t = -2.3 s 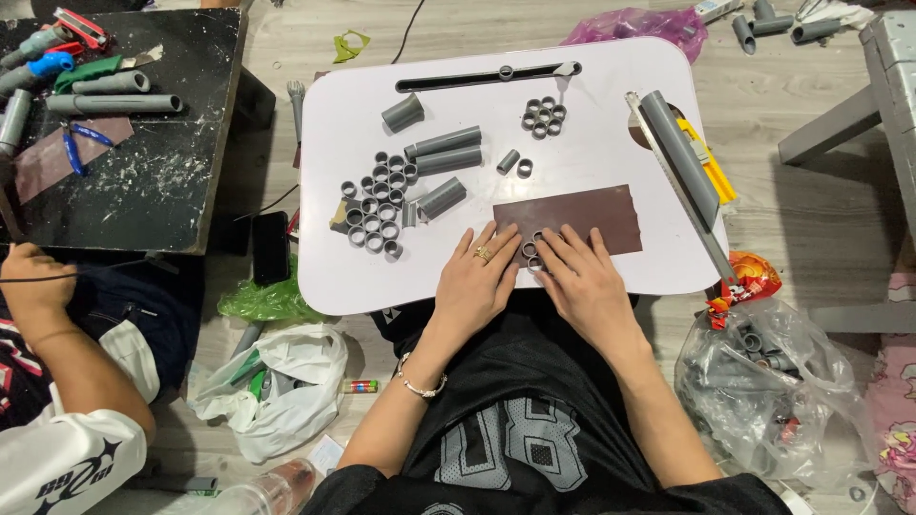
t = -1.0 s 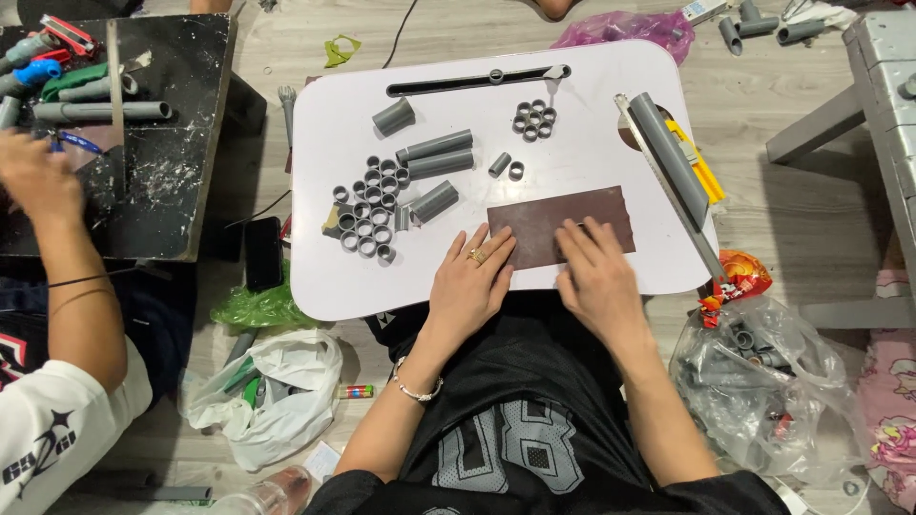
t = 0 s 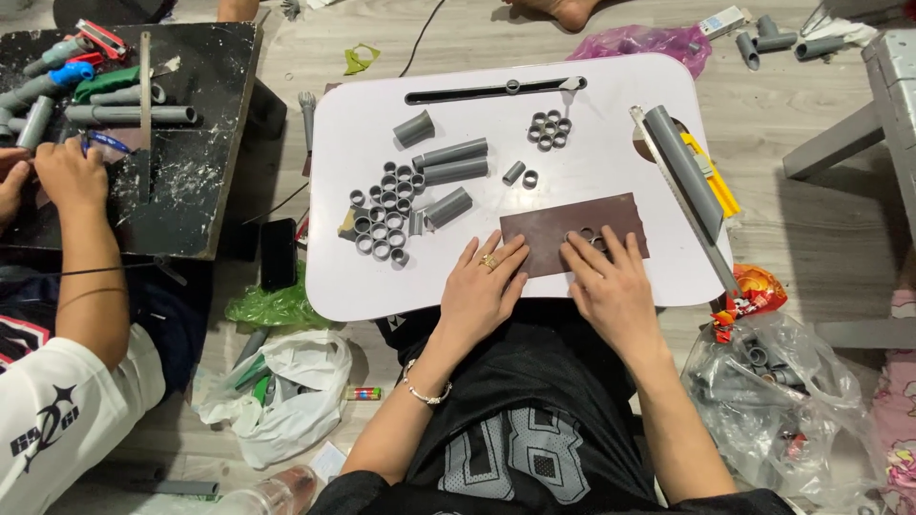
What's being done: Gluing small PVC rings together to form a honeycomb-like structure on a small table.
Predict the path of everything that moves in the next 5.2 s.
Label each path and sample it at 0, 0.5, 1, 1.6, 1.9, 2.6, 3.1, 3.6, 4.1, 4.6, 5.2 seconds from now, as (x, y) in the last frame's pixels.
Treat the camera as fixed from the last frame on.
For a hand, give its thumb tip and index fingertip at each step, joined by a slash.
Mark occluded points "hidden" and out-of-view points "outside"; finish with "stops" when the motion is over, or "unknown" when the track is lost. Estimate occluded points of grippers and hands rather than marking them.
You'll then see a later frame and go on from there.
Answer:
flower-shaped cluster of gray PVC rings: (590, 246) (601, 240) (597, 235) (576, 244) (576, 248) (551, 259) (561, 252) (575, 254) (586, 252) (594, 249) (594, 249)
right hand: (578, 275)/(562, 246) (576, 260)/(569, 237) (562, 255)/(565, 234) (547, 265)/(550, 245) (554, 268)/(553, 253) (532, 284)/(529, 266) (536, 282)/(534, 265) (547, 279)/(547, 263) (561, 270)/(560, 255) (575, 268)/(573, 252) (573, 267)/(572, 253)

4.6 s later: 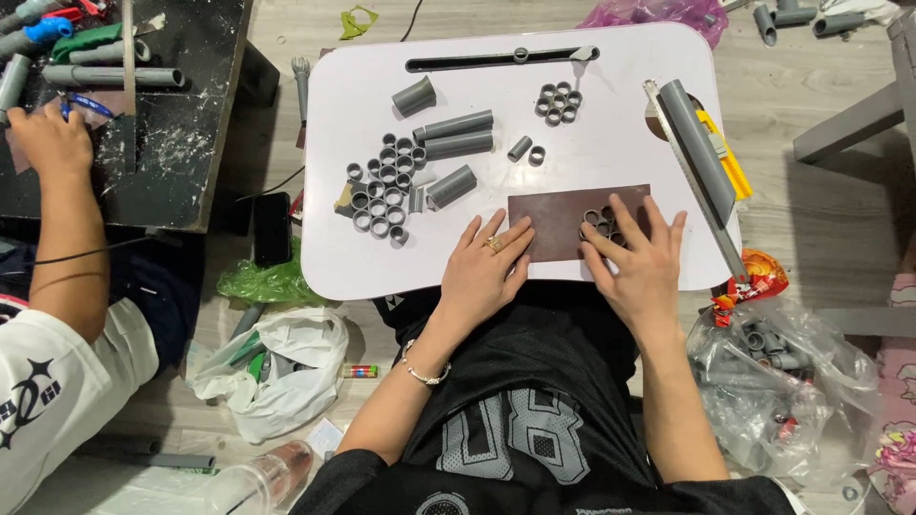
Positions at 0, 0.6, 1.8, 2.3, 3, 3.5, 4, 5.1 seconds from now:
flower-shaped cluster of gray PVC rings: (603, 226) (602, 227) (576, 231) (561, 234) (602, 222) (605, 222) (564, 230) (589, 225)
right hand: (582, 246)/(580, 229) (580, 245)/(579, 231) (552, 253)/(554, 237) (531, 258)/(540, 236) (567, 241)/(575, 224) (581, 242)/(582, 227) (548, 252)/(545, 237) (556, 248)/(561, 228)

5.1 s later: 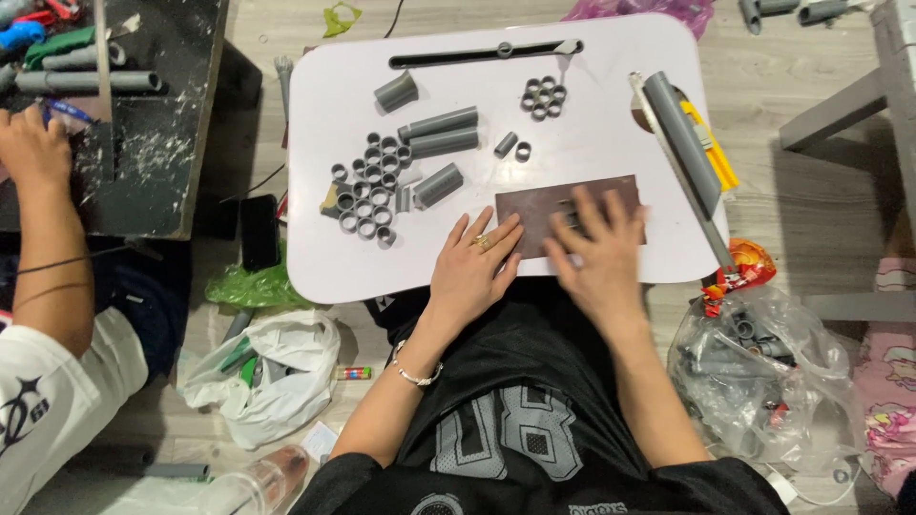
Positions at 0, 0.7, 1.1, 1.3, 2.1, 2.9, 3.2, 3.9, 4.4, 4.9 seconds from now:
flower-shaped cluster of gray PVC rings: (578, 217) (581, 214) (584, 212) (599, 210) (545, 229) (602, 209) (548, 228) (593, 216) (601, 212) (611, 223)
right hand: (546, 242)/(551, 221) (548, 237)/(554, 218) (558, 234)/(558, 217) (564, 231)/(568, 215) (522, 251)/(524, 231) (573, 230)/(576, 215) (525, 253)/(531, 231) (582, 237)/(611, 202) (584, 232)/(619, 200) (639, 243)/(611, 220)

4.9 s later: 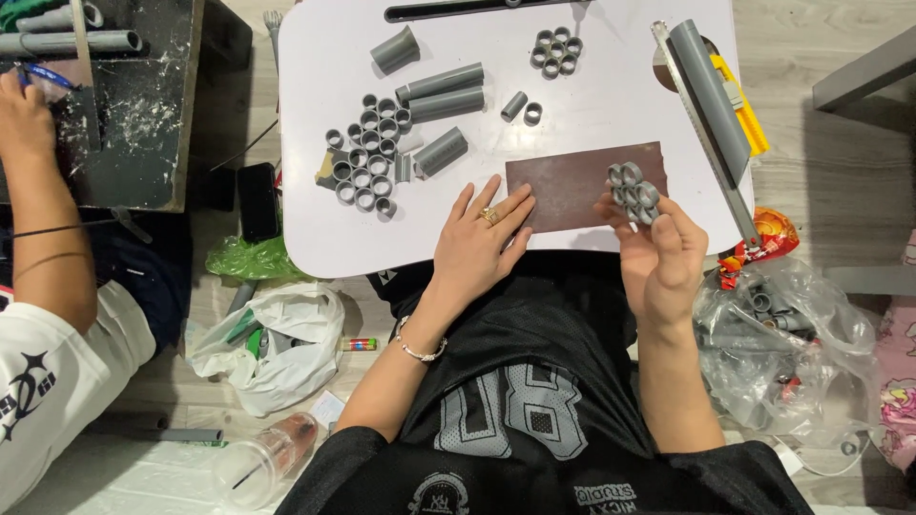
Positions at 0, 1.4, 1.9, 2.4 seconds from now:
flower-shaped cluster of gray PVC rings: (633, 193) (605, 194) (575, 206) (555, 202)
right hand: (662, 216)/(633, 190) (613, 200)/(616, 163) (587, 202)/(587, 164) (563, 204)/(568, 158)

